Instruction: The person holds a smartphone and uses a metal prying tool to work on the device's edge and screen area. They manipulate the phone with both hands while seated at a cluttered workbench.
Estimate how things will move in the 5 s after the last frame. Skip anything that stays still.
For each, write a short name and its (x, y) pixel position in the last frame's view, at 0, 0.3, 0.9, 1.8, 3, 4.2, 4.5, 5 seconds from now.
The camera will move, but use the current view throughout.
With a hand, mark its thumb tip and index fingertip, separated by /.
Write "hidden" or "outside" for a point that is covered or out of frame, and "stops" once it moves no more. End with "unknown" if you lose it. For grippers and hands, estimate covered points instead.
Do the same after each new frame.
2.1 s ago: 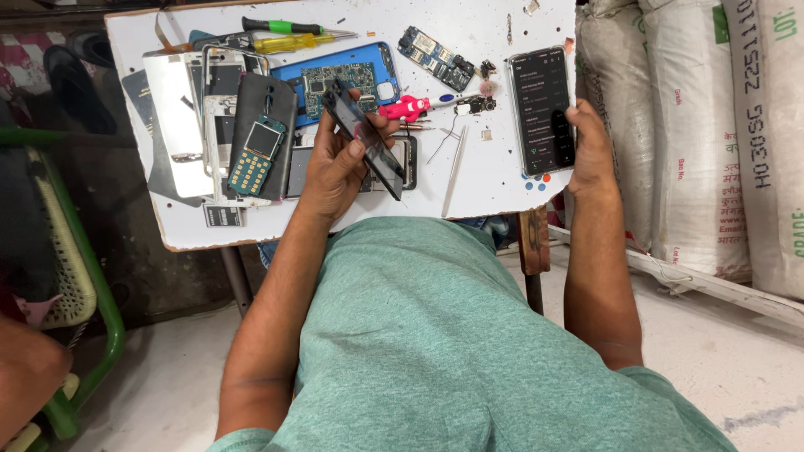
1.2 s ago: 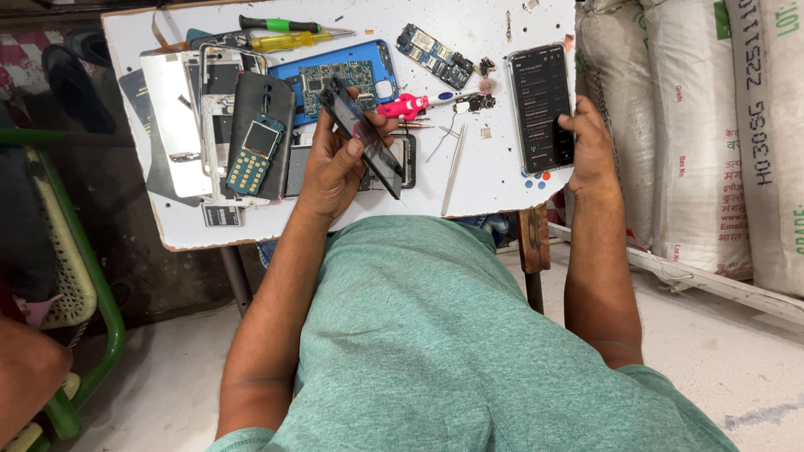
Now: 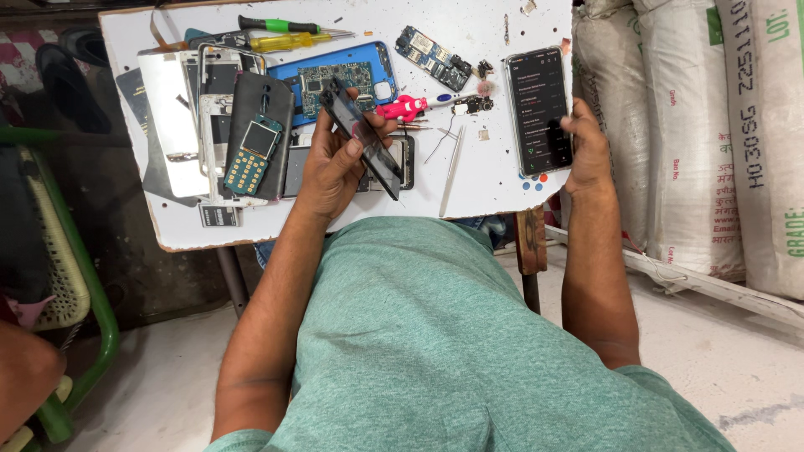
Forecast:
right hand: (566, 122)/(552, 99) (562, 123)/(552, 101) (562, 121)/(551, 103) (570, 108)/(552, 101) (566, 114)/(552, 104) (566, 99)/(552, 105) (594, 93)/(551, 95) (599, 97)/(562, 95)

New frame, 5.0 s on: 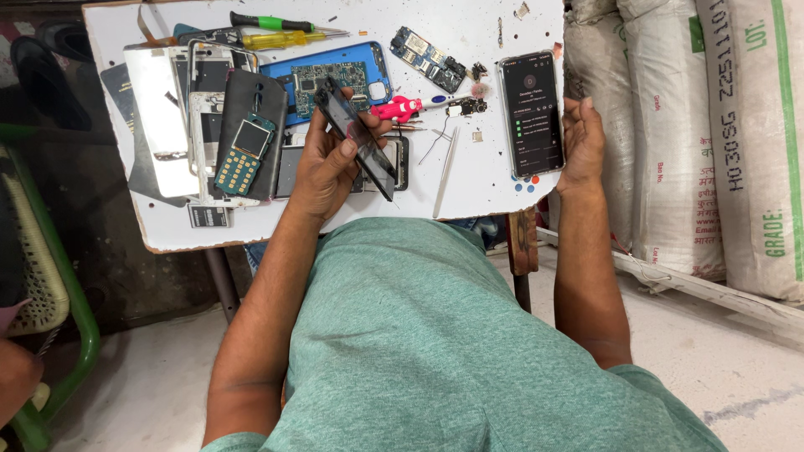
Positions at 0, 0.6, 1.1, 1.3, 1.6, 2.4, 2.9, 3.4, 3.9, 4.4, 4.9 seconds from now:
right hand: (590, 101)/(553, 98) (549, 149)/(536, 126) (565, 144)/(545, 115) (554, 144)/(539, 121) (572, 137)/(555, 109) (565, 148)/(576, 89) (562, 157)/(570, 87) (564, 150)/(571, 87) (563, 129)/(577, 88) (543, 126)/(571, 83) (543, 119)/(565, 83)

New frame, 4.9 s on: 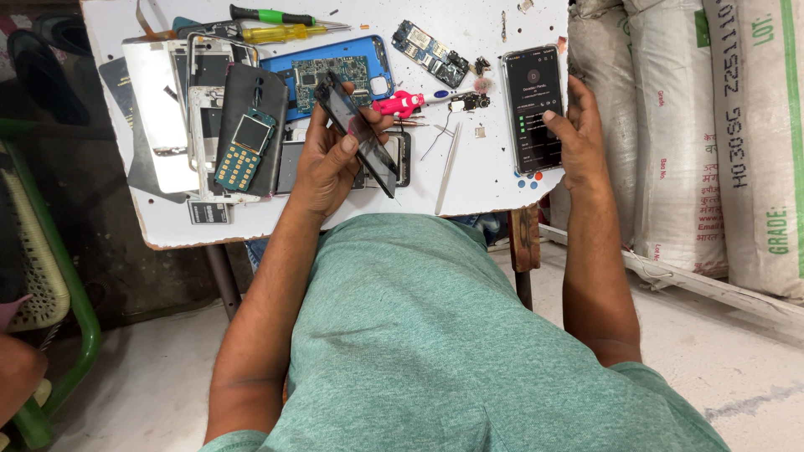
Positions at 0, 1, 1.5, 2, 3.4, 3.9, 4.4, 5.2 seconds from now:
right hand: (545, 115)/(568, 78) (572, 100)/(564, 88) (567, 129)/(596, 92) (531, 163)/(580, 104) (510, 165)/(576, 112) (502, 134)/(547, 73) (518, 135)/(555, 98) (525, 128)/(561, 89)

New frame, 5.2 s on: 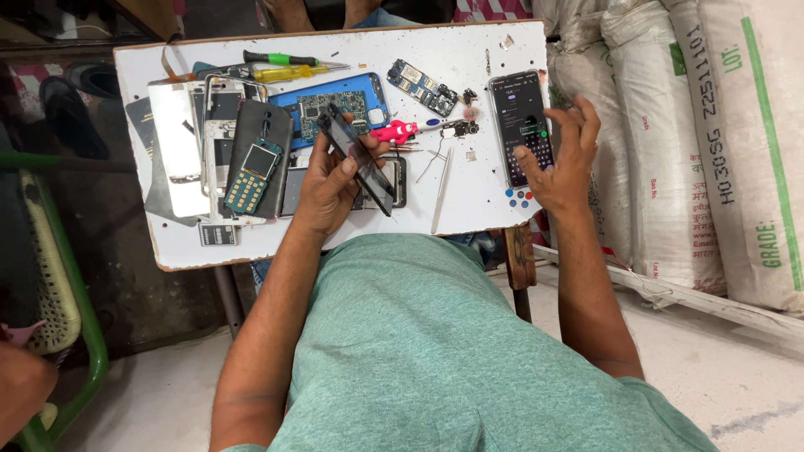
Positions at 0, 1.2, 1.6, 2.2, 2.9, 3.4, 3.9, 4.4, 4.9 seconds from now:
right hand: (514, 150)/(547, 115) (510, 154)/(532, 137) (505, 148)/(550, 94) (493, 159)/(521, 117) (508, 152)/(554, 104) (503, 152)/(535, 110) (505, 157)/(527, 137) (508, 157)/(538, 99) (522, 158)/(545, 122)

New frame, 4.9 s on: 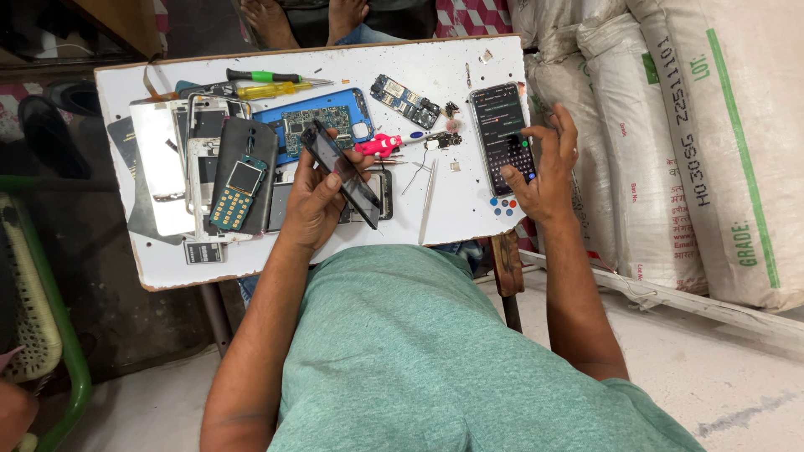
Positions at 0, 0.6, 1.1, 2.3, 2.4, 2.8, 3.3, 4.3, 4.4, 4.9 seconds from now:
right hand: (503, 167)/(525, 132) (493, 170)/(516, 121) (492, 167)/(509, 131) (493, 167)/(511, 131) (492, 167)/(511, 129) (496, 168)/(516, 132) (501, 164)/(523, 116) (496, 168)/(511, 125) (496, 164)/(519, 112) (504, 175)/(520, 126)

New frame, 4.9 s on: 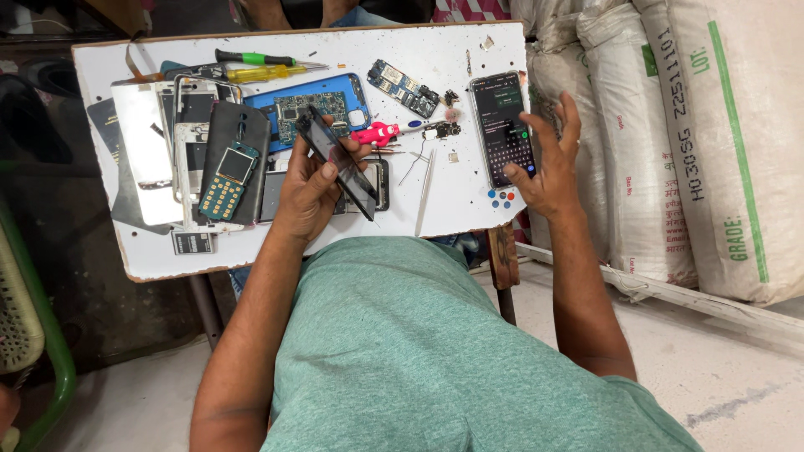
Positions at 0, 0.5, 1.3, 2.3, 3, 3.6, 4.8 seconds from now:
right hand: (505, 167)/(522, 117) (503, 160)/(527, 104) (522, 166)/(512, 161) (532, 167)/(527, 158) (508, 179)/(516, 153) (538, 166)/(534, 153) (516, 184)/(509, 180)

